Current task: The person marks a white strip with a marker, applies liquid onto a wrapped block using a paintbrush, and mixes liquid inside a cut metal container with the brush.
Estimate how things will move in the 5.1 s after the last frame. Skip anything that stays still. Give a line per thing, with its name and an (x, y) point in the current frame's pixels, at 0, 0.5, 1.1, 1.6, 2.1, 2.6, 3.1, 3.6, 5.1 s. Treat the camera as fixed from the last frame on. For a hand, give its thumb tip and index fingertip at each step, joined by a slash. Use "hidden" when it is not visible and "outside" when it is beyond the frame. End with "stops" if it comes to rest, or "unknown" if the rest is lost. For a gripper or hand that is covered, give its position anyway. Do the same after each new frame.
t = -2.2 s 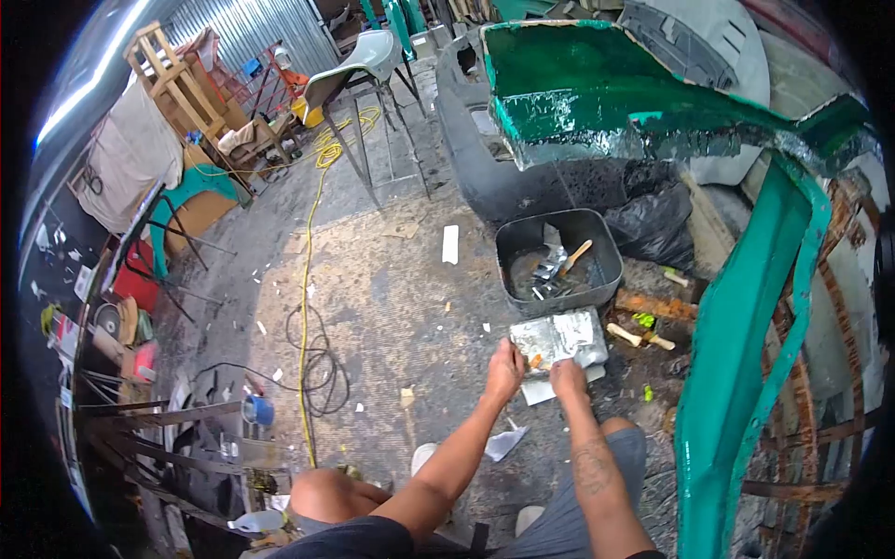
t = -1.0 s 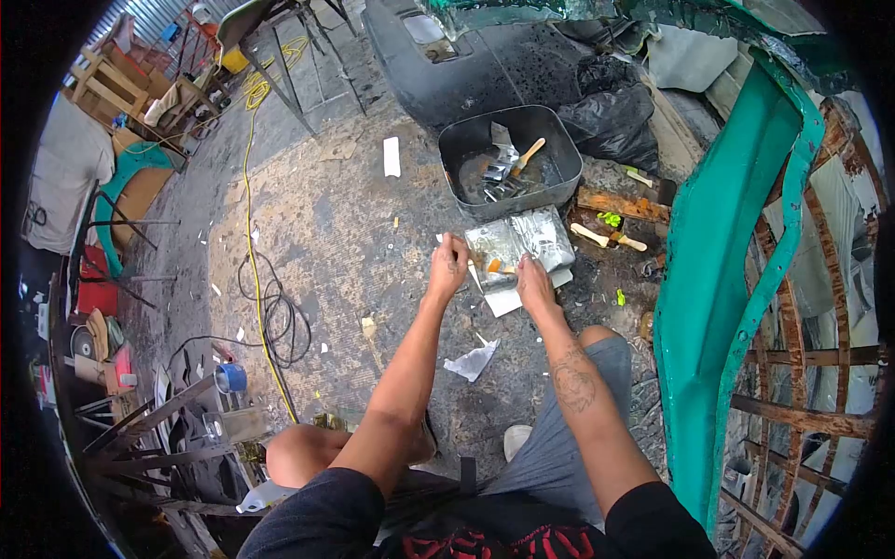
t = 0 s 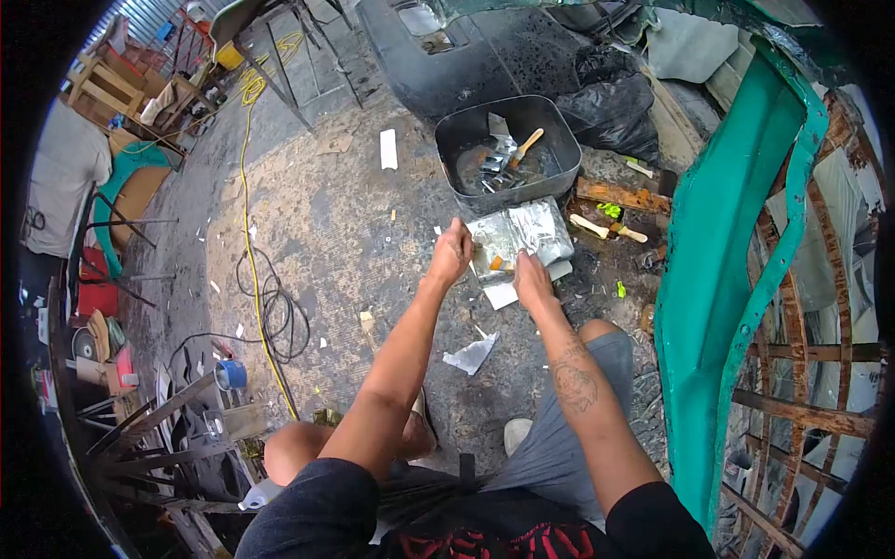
orange-bristled paintbrush with pale handle: (508, 266) (524, 252) (504, 266) (505, 266) (504, 266) (504, 265) (504, 262) (502, 264) (504, 252)
worn brown-bristled wooden paintbrush: (468, 240) (447, 259) (475, 248) (484, 243) (487, 243) (461, 229) (430, 254) (474, 248) (448, 261)
left hand: (468, 238)/(464, 236) (439, 250)/(438, 252) (470, 241)/(467, 240) (482, 237)/(478, 235) (481, 235)/(479, 231) (456, 222)/(453, 222) (427, 248)/(425, 249) (469, 243)/(465, 240) (442, 251)/(441, 253)
right hand: (522, 268)/(521, 256) (525, 256)/(535, 252) (515, 262)/(521, 265) (512, 265)/(519, 270) (511, 266)/(519, 269) (512, 265)/(519, 269) (512, 262)/(519, 266) (511, 264)/(518, 267) (516, 251)/(521, 262)

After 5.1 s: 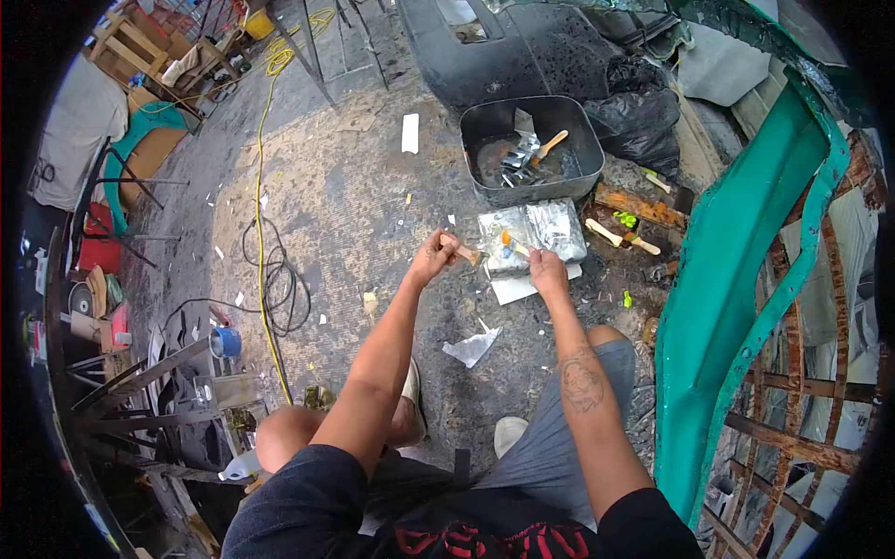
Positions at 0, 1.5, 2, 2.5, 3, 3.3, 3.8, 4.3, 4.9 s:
worn brown-bristled wooden paintbrush: (460, 250) (500, 228) (502, 229) (506, 231) (497, 227) (507, 232) (503, 229) (503, 238) (495, 236)
left hand: (455, 240)/(454, 242) (498, 224)/(496, 219) (499, 221)/(497, 217) (504, 222)/(501, 219) (499, 221)/(496, 217) (503, 222)/(500, 218) (503, 223)/(501, 220) (502, 227)/(498, 224) (497, 232)/(493, 228)
right hand: (530, 248)/(533, 259) (523, 264)/(526, 268) stops

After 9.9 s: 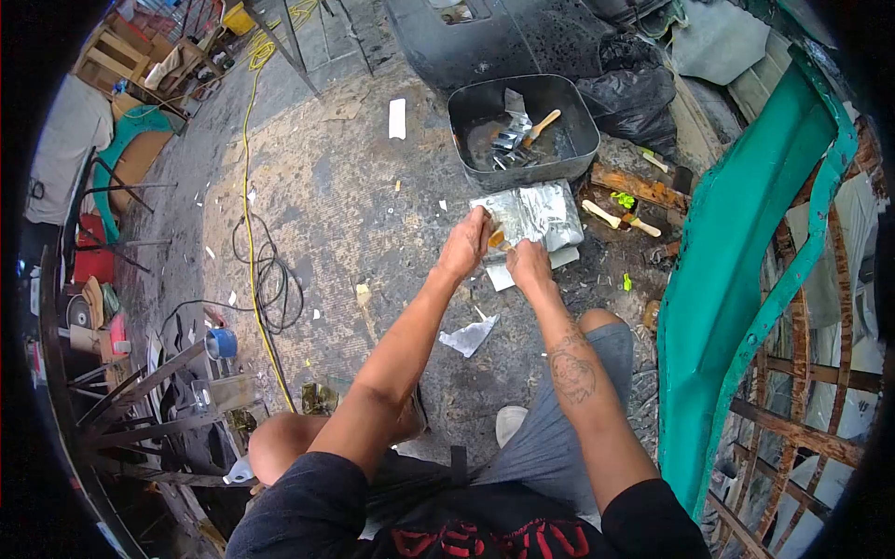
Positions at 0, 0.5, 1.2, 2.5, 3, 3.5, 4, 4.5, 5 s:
orange-bristled paintbrush with pale handle: (505, 246) (506, 247) (504, 246) (513, 234) (509, 244) (510, 245) (511, 246) (513, 216) (513, 213)
worn brown-bristled wooden paintbrush: (489, 226) (487, 229) (478, 231) (441, 244) (465, 218) (484, 222) (475, 215) (438, 244) (468, 256)
left hand: (488, 228)/(487, 223) (485, 227)/(481, 223) (481, 229)/(478, 225) (433, 236)/(434, 235) (464, 215)/(461, 215) (479, 217)/(475, 214) (474, 210)/(469, 208) (436, 238)/(433, 239) (476, 253)/(465, 252)
right hand: (512, 251)/(518, 257) (511, 253)/(517, 256) (506, 253)/(515, 258) (525, 234)/(527, 246) (518, 241)/(522, 255) (519, 243)/(528, 254) (520, 244)/(529, 254) (528, 218)/(527, 235) (530, 219)/(529, 232)

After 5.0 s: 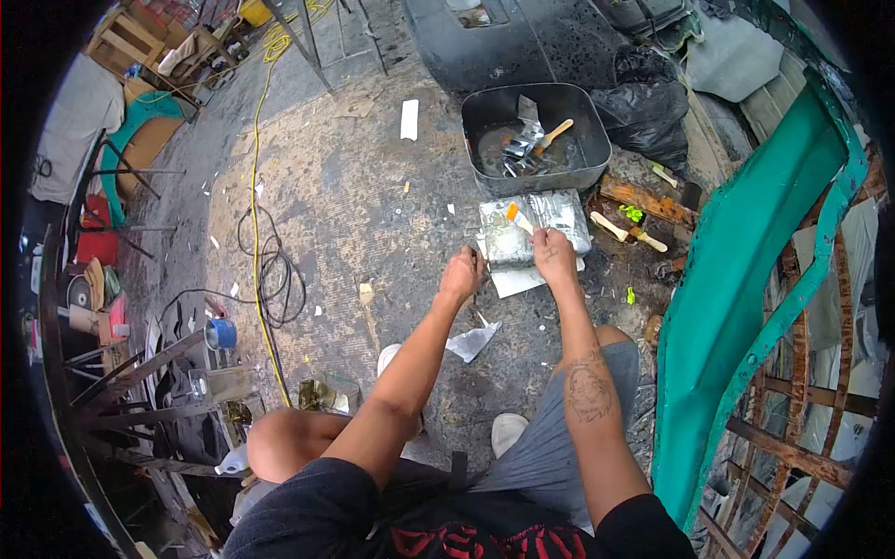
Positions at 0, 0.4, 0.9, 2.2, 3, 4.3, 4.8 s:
orange-bristled paintbrush with pale handle: (522, 221) (507, 221) (468, 208) (259, 270) (282, 544) (254, 482) (253, 483)
worn brown-bristled wooden paintbrush: (474, 261) (444, 262) (471, 280) hidden hidden hidden hidden
left hand: (482, 258)/(471, 257) (450, 257)/(451, 257) (465, 281)/(472, 280) (263, 307)/(269, 306) (288, 557)/(297, 556) (247, 481)/(250, 483) (250, 487)/(252, 486)
right hand: (538, 228)/(537, 241) (522, 226)/(522, 240) (483, 216)/(484, 229) (352, 259)/(355, 268) (318, 347)/(334, 346) (377, 352)/(388, 346) (378, 358)/(388, 351)

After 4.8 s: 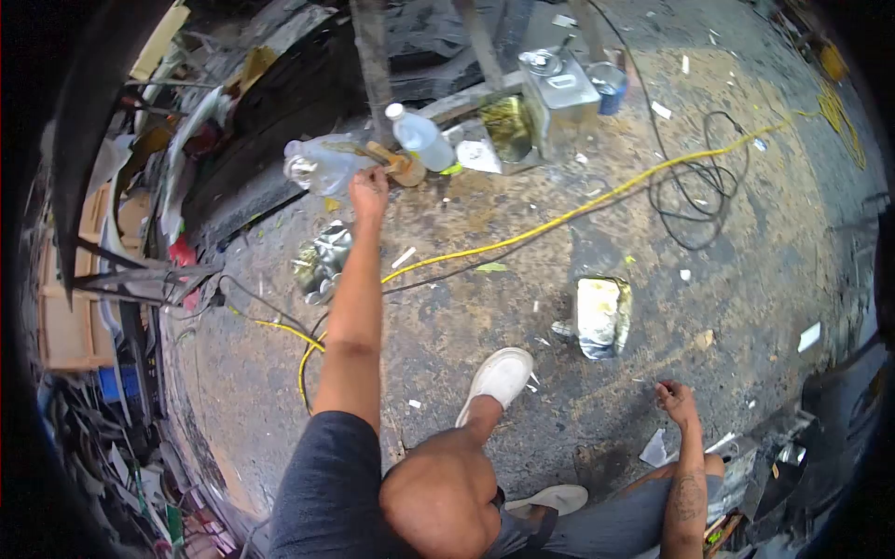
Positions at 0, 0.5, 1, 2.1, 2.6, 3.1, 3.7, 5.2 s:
right hand: (659, 388)/(660, 389) (656, 386)/(656, 387) (661, 493)/outside outside outside outside outside unknown

